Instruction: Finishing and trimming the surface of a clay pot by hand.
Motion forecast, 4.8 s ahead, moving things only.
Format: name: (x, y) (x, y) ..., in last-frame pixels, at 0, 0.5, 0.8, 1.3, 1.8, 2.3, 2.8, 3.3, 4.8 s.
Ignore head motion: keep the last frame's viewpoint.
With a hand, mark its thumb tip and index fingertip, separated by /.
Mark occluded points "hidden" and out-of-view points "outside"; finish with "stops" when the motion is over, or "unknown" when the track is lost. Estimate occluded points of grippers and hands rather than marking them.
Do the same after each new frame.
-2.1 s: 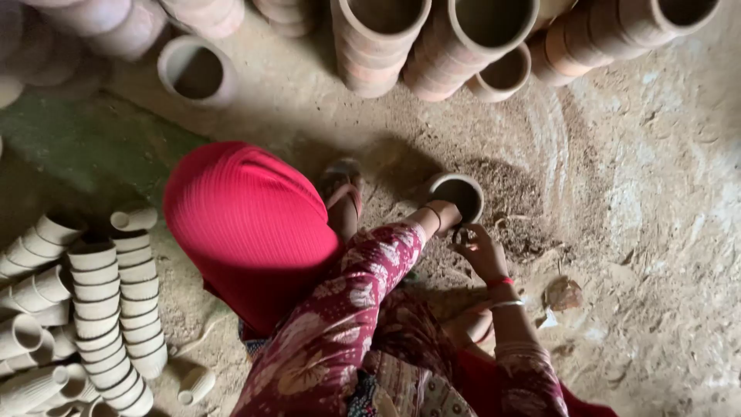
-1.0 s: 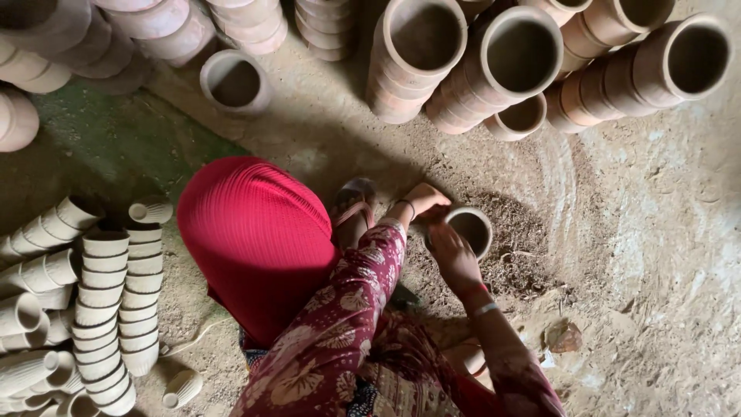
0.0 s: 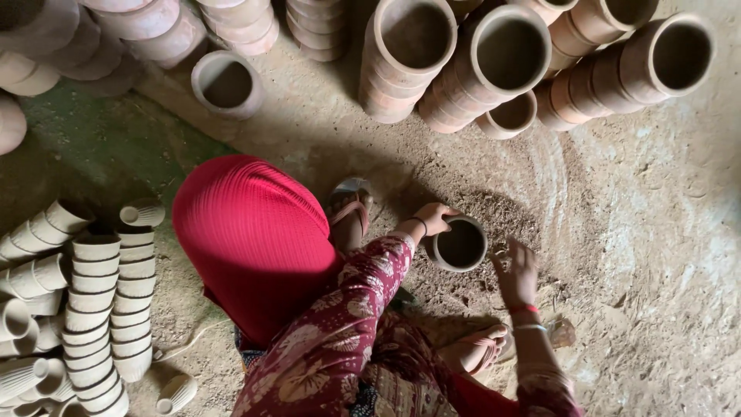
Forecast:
small clay pot: (457, 243) (456, 242) (456, 243) (457, 241) (508, 255) (508, 287) (512, 300) (515, 284) (509, 237)
wide metal loop scraper: hidden hidden hidden (516, 261) (532, 266) (557, 275) (558, 293) (547, 300) (518, 298)
left hand: (448, 230)/(460, 215) (445, 234)/(463, 215) (448, 233)/(459, 215) (444, 279)/(456, 253) (520, 233)/(515, 231) (515, 274)/(506, 271) (517, 302)/(505, 289) (521, 274)/(508, 272) (494, 214)/(479, 236)
right hand: (490, 255)/(507, 236) (482, 237)/(492, 220) (468, 281)/(470, 275) (548, 252)/(533, 250) (543, 257)/(516, 231) (578, 282)/(564, 251) (569, 308)/(576, 276) (532, 307)/(568, 282) (496, 290)/(533, 276)

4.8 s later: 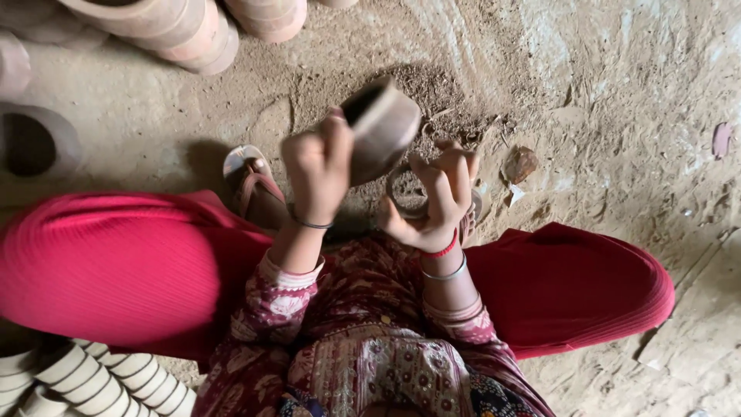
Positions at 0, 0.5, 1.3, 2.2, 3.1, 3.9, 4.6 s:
small clay pot: (375, 131) (384, 133) (385, 135) (404, 167) (354, 146) (378, 122) (366, 124)
small metal ring scraper: hidden hidden hidden (406, 85) (389, 110) (405, 152) (439, 201)
wide metal loop scraper: (409, 191) (398, 183) (422, 174) (437, 159) hidden hidden hidden
left hand: (340, 119)/(349, 149) (342, 114)/(353, 144) (336, 113)/(348, 145) (397, 170)/(385, 177) (353, 135)/(341, 147) (362, 123)/(362, 154) (312, 106)/(326, 151)
right hand: (384, 198)/(411, 158) (373, 196)/(405, 151) (415, 195)/(433, 155) (461, 158)/(442, 145) (392, 122)/(393, 111) (374, 159)/(411, 118) (406, 203)/(435, 171)

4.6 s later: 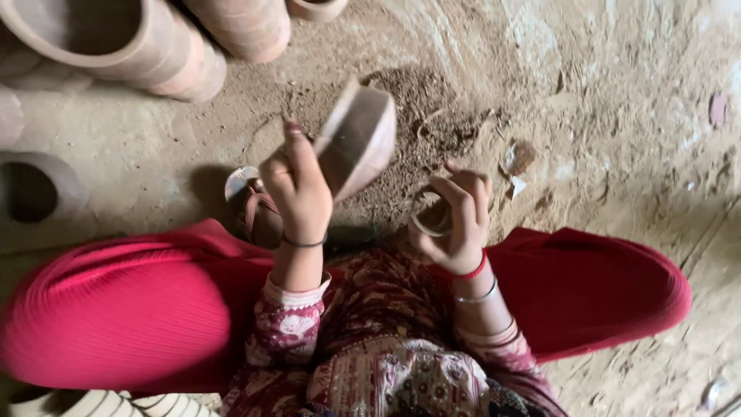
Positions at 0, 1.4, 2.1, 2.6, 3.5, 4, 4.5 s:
small clay pot: (353, 139) (389, 177) (362, 153) (356, 143) (352, 138) (372, 150) (345, 142)
small metal ring scraper: (433, 211) (464, 138) (414, 177) (423, 174) (432, 164) (441, 139) (429, 176)
left hand: (296, 129)/(317, 171) (347, 149)/(350, 192) (298, 126)/(328, 118) (286, 130)/(318, 111) (281, 128)/(312, 103) (316, 150)/(328, 187) (276, 141)/(303, 115)
right hand: (404, 213)/(429, 178) (443, 155)/(463, 123) (382, 202)/(416, 152) (404, 199)/(436, 149) (402, 182)/(432, 136) (418, 175)/(446, 116) (404, 207)/(425, 163)

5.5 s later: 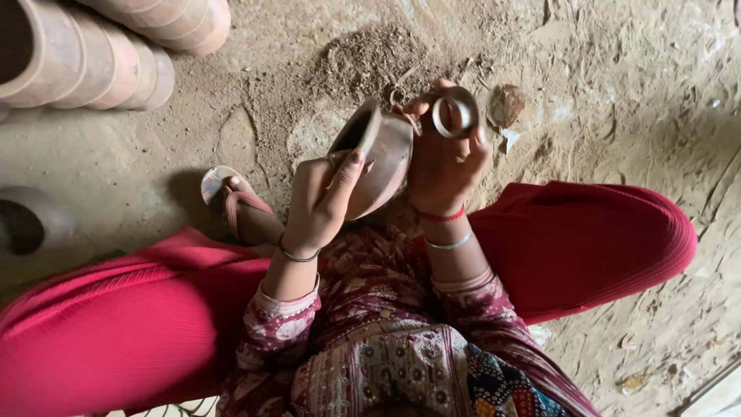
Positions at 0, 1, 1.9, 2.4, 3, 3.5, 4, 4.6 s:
small clay pot: (373, 159) (333, 150) (332, 142) (373, 164) (385, 166) (344, 145) (383, 165) (358, 145)
small metal ring scraper: (454, 112) (396, 177) (385, 187) (407, 151) (432, 111) (388, 184) (386, 182) (383, 178)
left hand: (360, 161)/(360, 188) (336, 156)/(341, 179) (342, 155)/(346, 183) (398, 225)/(387, 199) (399, 189)/(392, 186) (339, 155)/(345, 185) (398, 195)/(386, 205) (346, 151)/(359, 176)
right hand: (481, 130)/(436, 89) (382, 195)/(379, 151) (370, 205)/(374, 166) (429, 123)/(391, 111) (464, 123)/(419, 98) (374, 203)/(372, 168) (426, 123)/(389, 121) (368, 201)/(368, 160)

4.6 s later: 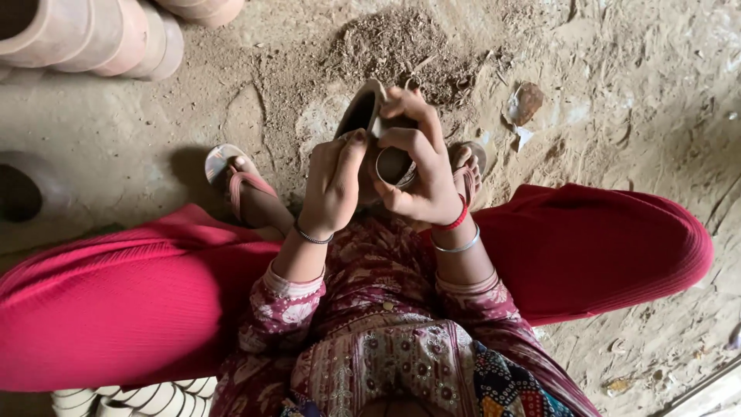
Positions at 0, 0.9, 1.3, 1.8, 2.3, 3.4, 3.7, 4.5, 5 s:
small clay pot: (370, 127) (385, 129) (394, 129) (385, 130) (357, 110) hidden hidden outside outside
small clay pot: (25, 189) (25, 189) (25, 189) (25, 189) (25, 189) (25, 189) (25, 189) (37, 224) (53, 220)
small metal ring scraper: (395, 166) (469, 97) (431, 135) (428, 139) (404, 152) (392, 162) (384, 169) (365, 169) (362, 168)
left hand: (358, 133)/(368, 161) (402, 175)/(381, 157) (400, 198)/(386, 167) (396, 198)/(389, 169) (383, 151)/(382, 132) unknown
right hand: (377, 188)/(380, 145) (494, 99)/(458, 79) (421, 149)/(416, 117) (411, 161)/(407, 129) (376, 174)/(381, 128) (379, 170)/(382, 157) (366, 182)/(384, 155) (368, 184)/(361, 143) (360, 181)/(365, 131)

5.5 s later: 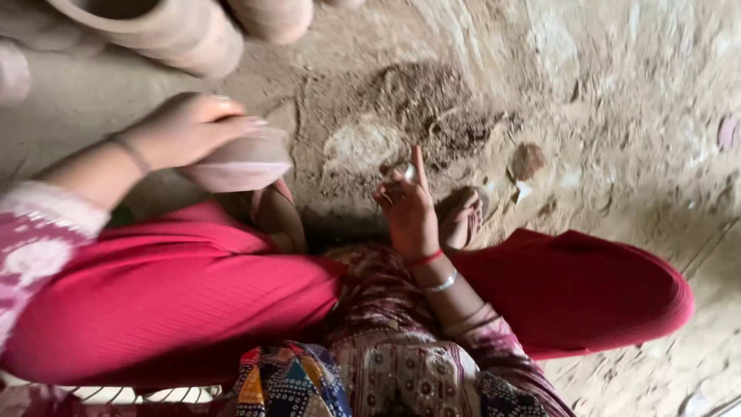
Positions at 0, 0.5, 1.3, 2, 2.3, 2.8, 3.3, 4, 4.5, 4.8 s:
small clay pot: (237, 159) (364, 126) (366, 142) (379, 141) (369, 138) (361, 141) (363, 150) (364, 146) (375, 149) (376, 142)
small metal ring scraper: (403, 175) (403, 176) (398, 154) hidden hidden hidden hidden hidden hidden (407, 135)
left hand: (253, 129)/(252, 128) (377, 157)/(377, 143) (389, 161)/(387, 140) (380, 178)/(378, 167) (374, 180)/(370, 164) (384, 179)/(387, 175) (364, 178)/(365, 171) (382, 186)/(381, 177) (372, 180)/(371, 171) (381, 177)/(391, 168)
right hand: (409, 184)/(409, 159) (410, 176)/(411, 156) (398, 156)/(412, 145) (337, 170)/(330, 161) (417, 115)/(418, 104) (363, 117)/(363, 105) (382, 110)/(380, 92) (321, 152)/(316, 143) (397, 121)/(390, 110) (414, 135)/(408, 116)

